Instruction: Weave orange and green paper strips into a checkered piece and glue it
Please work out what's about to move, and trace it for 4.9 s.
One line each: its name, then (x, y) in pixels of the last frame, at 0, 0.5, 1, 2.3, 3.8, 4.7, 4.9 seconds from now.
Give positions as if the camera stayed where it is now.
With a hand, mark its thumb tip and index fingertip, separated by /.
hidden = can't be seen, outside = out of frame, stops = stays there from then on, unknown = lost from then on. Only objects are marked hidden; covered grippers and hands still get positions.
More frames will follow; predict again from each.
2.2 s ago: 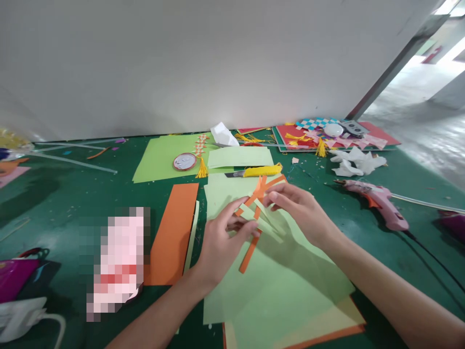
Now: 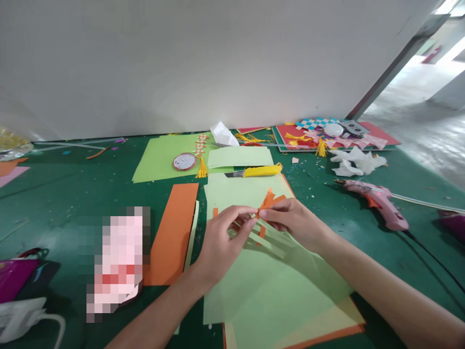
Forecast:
left hand: (256, 220)/(258, 215) (255, 219)/(257, 217) (255, 218)/(255, 216) (251, 219)/(252, 201) (250, 215)/(250, 214) (252, 217)/(252, 207) (252, 218)/(252, 209)
right hand: (258, 213)/(277, 228) (260, 215)/(256, 215) (263, 211)/(262, 207) (266, 203)/(266, 202) (260, 210)/(251, 211) (261, 209)/(269, 224) (259, 211)/(266, 225)

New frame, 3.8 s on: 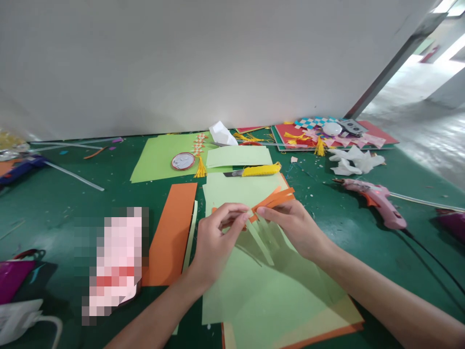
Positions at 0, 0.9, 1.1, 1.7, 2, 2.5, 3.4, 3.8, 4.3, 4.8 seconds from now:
woven orange and green paper piece: (260, 214) (259, 213) (259, 213) (260, 214) (260, 214) (260, 213) (265, 210) (268, 205) (263, 208) (243, 199)
left hand: (249, 214)/(249, 214) (251, 217)/(250, 206) (251, 218)/(251, 208) (252, 217)/(255, 211) (249, 217)/(253, 209) (253, 219)/(254, 204) (265, 232)/(261, 215) (213, 189)/(217, 192) (228, 197)/(229, 198) (241, 207)/(241, 212)
right hand: (259, 209)/(249, 210) (259, 209)/(268, 223) (257, 210)/(265, 224) (258, 207)/(274, 225) (261, 204)/(270, 221) (262, 203)/(273, 220) (265, 203)/(264, 211) (267, 195)/(266, 201) (262, 203)/(262, 210) (238, 200)/(241, 206)

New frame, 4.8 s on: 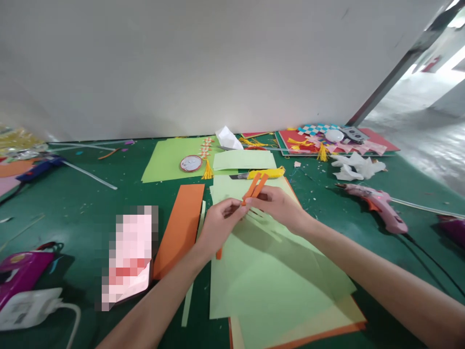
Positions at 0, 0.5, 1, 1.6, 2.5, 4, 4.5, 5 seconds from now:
woven orange and green paper piece: (250, 199) (210, 187) (216, 188) (221, 191) (239, 196) (247, 203) stops
folded orange paper strip: (219, 249) (219, 249) (225, 230) (230, 235) (254, 210) (267, 207) (269, 205) (271, 203)
left hand: (249, 206)/(248, 211) (214, 190)/(214, 191) (218, 192)/(216, 194) (228, 194)/(224, 198) (241, 201)/(241, 213) (247, 209)/(240, 209) (249, 208)/(240, 210) (246, 205)/(242, 210)
right hand: (246, 200)/(248, 206) (244, 214)/(242, 219) (224, 254)/(227, 256) (230, 246)/(234, 250) (247, 199)/(244, 203) (248, 192)/(249, 198) (250, 186)/(253, 195) (252, 184)/(256, 192)

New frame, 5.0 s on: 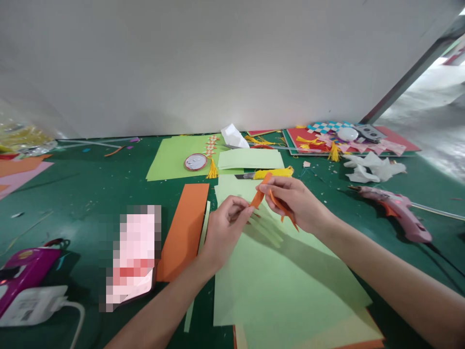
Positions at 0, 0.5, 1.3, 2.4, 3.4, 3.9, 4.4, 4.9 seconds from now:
woven orange and green paper piece: (254, 205) (248, 201) (232, 193) (236, 195) stops
folded orange paper strip: (283, 208) (285, 192) (287, 203) (273, 195) (276, 195) stops
left hand: (253, 208)/(249, 212) (250, 204)/(243, 209) (243, 199)/(236, 195) (244, 202)/(239, 199) (243, 199)/(242, 200) (245, 199)/(240, 200) (242, 197)/(241, 200) (244, 198)/(244, 199)
right hand: (260, 185)/(265, 194) (275, 172)/(267, 164) (268, 191)/(261, 184) (277, 204)/(262, 183) (266, 189)/(269, 196) (266, 191)/(268, 199) (265, 194)/(268, 201) (268, 191)/(270, 198)

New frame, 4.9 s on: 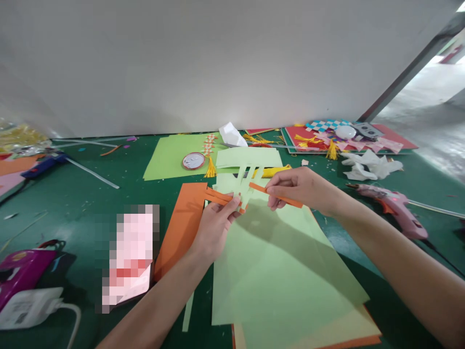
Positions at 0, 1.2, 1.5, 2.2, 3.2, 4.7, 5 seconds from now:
folded orange paper strip: (276, 196) (280, 188) (281, 185) (282, 185) (277, 195) (250, 207) (244, 197)
left hand: (242, 197)/(242, 197) (241, 196)/(239, 199) (240, 196)/(240, 199) (242, 197)/(241, 200) (245, 199)/(244, 202) (245, 201)/(246, 208) (234, 192)/(235, 199)
right hand: (266, 190)/(268, 196) (268, 183)/(272, 190) (269, 179)/(273, 188) (269, 178)/(274, 188) (265, 188)/(267, 196) (249, 208)/(255, 206) (253, 209)/(264, 220)

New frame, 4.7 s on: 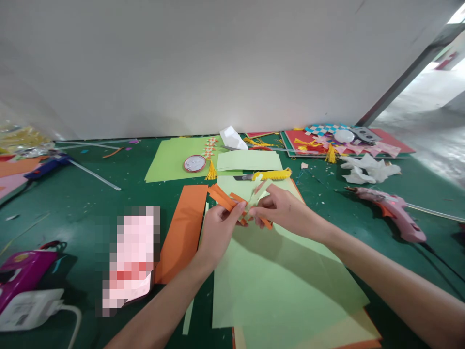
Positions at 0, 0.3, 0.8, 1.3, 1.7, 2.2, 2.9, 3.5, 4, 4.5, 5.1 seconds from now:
woven orange and green paper piece: (243, 204) (235, 199) (234, 201) (239, 203) (241, 203) (241, 203) (246, 205) (247, 205) (252, 211) (259, 209) (252, 206)
folded orange paper strip: (251, 209) (245, 200) (249, 199) (252, 204) (251, 206) (249, 204) (246, 206) (244, 207) (258, 215) (269, 217) (261, 220)
left hand: (246, 203)/(247, 210) (236, 195)/(236, 201) (237, 197)/(238, 204) (245, 203)/(244, 210) (245, 203)/(243, 201) (245, 202)/(244, 208) (248, 205)/(250, 206) (250, 206)/(241, 189) (256, 212)/(232, 183) (243, 203)/(259, 202) (242, 202)/(243, 210)
right hand: (250, 211)/(256, 209) (254, 211)/(264, 223) (252, 206)/(259, 218) (256, 210)/(262, 223) (256, 216)/(266, 227) (261, 213)/(260, 227) (255, 215)/(260, 226) (256, 215)/(253, 211) (255, 221)/(242, 200) (253, 214)/(258, 217) (250, 213)/(264, 224)

